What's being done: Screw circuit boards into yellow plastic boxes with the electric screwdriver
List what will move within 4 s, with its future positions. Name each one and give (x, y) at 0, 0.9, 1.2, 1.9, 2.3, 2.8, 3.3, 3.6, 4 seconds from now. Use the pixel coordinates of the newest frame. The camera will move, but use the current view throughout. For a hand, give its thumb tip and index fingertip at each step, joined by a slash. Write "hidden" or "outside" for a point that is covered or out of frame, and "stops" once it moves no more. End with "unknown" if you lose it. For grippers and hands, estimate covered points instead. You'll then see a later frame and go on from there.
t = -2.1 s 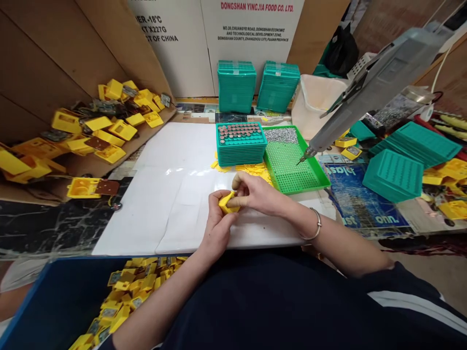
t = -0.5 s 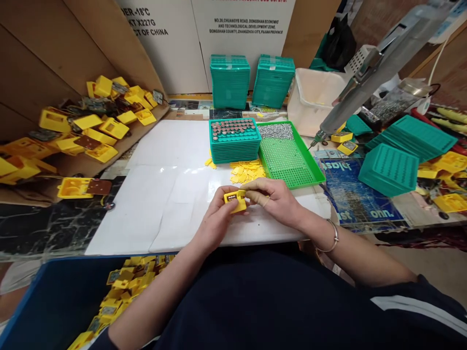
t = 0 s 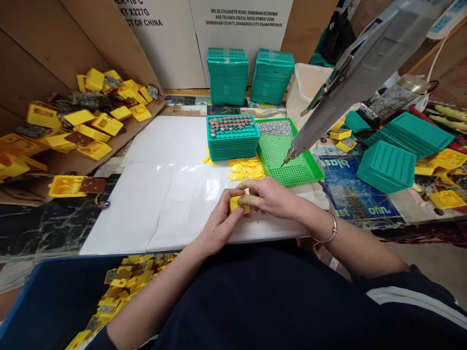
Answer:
grey electric screwdriver: (354, 78) (401, 84) (376, 97) (402, 77) (394, 100) (378, 107) (368, 110) (364, 112) (384, 97)
yellow plastic box with circuit board: (239, 204) (260, 205) (259, 204) (257, 201) (257, 200) (256, 201) (213, 245) hidden hidden
yellow plastic box with circuit board: (67, 186) (67, 186) (67, 186) (67, 186) (67, 186) (67, 186) (67, 186) (67, 186) (140, 180)
left hand: (245, 206)/(245, 196) (266, 196)/(266, 197) (264, 195)/(265, 196) (259, 196)/(260, 191) (260, 196)/(260, 191) (260, 198)/(262, 192) (229, 240)/(234, 235) (92, 197)/(99, 181) (147, 190)/(137, 171)
right hand: (239, 200)/(236, 196) (330, 127)/(331, 126) (328, 118)/(324, 116) (335, 113)/(334, 111) (303, 153)/(287, 159) unknown

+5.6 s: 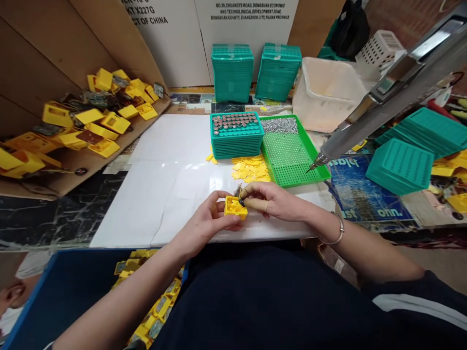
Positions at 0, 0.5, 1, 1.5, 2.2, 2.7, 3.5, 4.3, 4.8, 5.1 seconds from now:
grey electric screwdriver: (394, 97) (394, 97) (394, 97) (394, 97) (394, 97) (394, 97) (394, 97) (394, 97) (384, 90) (378, 96)
yellow plastic box with circuit board: (235, 208) (241, 207) (236, 200) (235, 206) (233, 200) (235, 196) (242, 204) (245, 203) (259, 206) (259, 207)
left hand: (242, 216)/(235, 200) (252, 219)/(245, 197) (250, 207)/(238, 189) (242, 214)/(239, 194) (244, 200)/(238, 189) (243, 201)/(239, 185) (237, 204)/(249, 190) (244, 203)/(250, 191) (265, 203)/(268, 193) (266, 203)/(269, 193)
right hand: (243, 203)/(240, 202) (248, 214)/(250, 216) (251, 206)/(239, 206) (256, 199)/(247, 185) (252, 194)/(252, 174) (258, 225)/(246, 225) (242, 200)/(237, 200) (369, 137)/(438, 95) (332, 115)/(333, 116) (334, 116)/(335, 117)

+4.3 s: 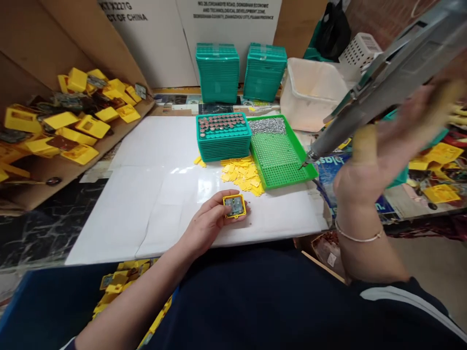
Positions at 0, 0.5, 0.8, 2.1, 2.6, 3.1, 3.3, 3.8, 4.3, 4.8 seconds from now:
grey electric screwdriver: (387, 83) (360, 91) (355, 96) (347, 106) (320, 106) (372, 98) stops
yellow plastic box with circuit board: (234, 206) (254, 206) (255, 206) (246, 204) (247, 204) (206, 202) (215, 203) (209, 208) (216, 209) (205, 201)
left hand: (232, 207)/(238, 193) (254, 205)/(257, 195) (254, 205)/(258, 194) (246, 204)/(251, 192) (246, 205)/(251, 193) (216, 198)/(214, 195) (216, 199)/(222, 194) (209, 207)/(215, 196) (220, 211)/(219, 195) (217, 209)/(205, 188)
right hand: (347, 137)/(405, 97) (314, 115)/(316, 117) (316, 116)/(318, 117) (252, 174)/(243, 167) (245, 172)/(246, 175) unknown

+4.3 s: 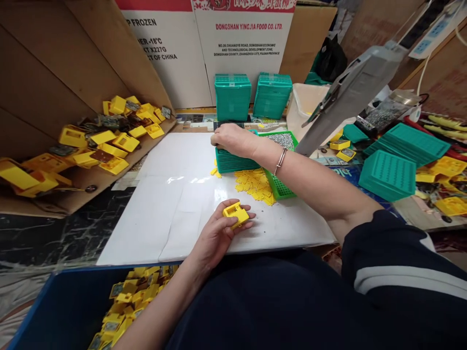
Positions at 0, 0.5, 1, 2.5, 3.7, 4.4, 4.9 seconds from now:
yellow plastic box with circuit board: (236, 215) (226, 207) (233, 208) (230, 217) (214, 214) (225, 214) (239, 209)
small yellow plastic cover: hidden hidden hidden hidden hidden (233, 201) (245, 203)
left hand: (240, 217)/(238, 202) (237, 215)/(226, 195) (244, 219)/(234, 197) (231, 219)/(233, 208) (214, 208)/(217, 203) (227, 207)/(228, 201) (242, 211)/(241, 201)
right hand: (216, 142)/(217, 146) (224, 199)/(222, 199) (234, 214)/(238, 208) (226, 213)/(233, 205) (230, 189)/(235, 190) (239, 208)/(238, 207) (245, 208)/(241, 203)

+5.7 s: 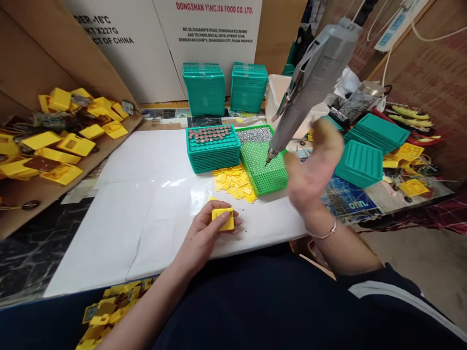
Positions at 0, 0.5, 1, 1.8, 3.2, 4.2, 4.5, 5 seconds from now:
grey electric screwdriver: (310, 86) (288, 102) (289, 107) (298, 97) (323, 112) (322, 140) stops
yellow plastic box with circuit board: (223, 219) (235, 215) (235, 214) (234, 210) (224, 225) hidden hidden hidden
yellow plastic box with circuit board: (62, 173) (62, 173) (62, 173) (62, 173) (62, 173) (138, 204) (176, 238) (187, 234)
left hand: (230, 213)/(231, 209) (242, 207)/(242, 206) (241, 206)/(241, 205) (236, 208)/(237, 200) (226, 220)/(230, 216) (136, 214)/(136, 213) (164, 257)/(171, 255) (179, 252)/(184, 249)
right hand: (273, 158)/(287, 131) (256, 129)/(258, 135) (255, 130)/(258, 136) (260, 127)/(262, 129) (264, 165)/(251, 148) unknown

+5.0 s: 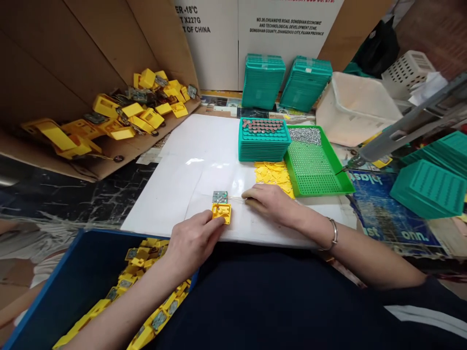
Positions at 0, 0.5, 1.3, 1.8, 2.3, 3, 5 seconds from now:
yellow plastic box with circuit board: (222, 213) (227, 214) (251, 205) (247, 202) (253, 204) (258, 200) hidden
left hand: (220, 226)/(221, 225) (226, 222)/(222, 204) (263, 218)/(253, 195) (257, 208)/(247, 191) (266, 208)/(255, 194) (273, 213)/(258, 189) (255, 173)/(252, 169)
right hand: (247, 204)/(245, 203) (258, 203)/(256, 202) (256, 211)/(256, 214) (270, 198)/(263, 174) (275, 193)/(266, 182) (287, 207)/(284, 195) unknown

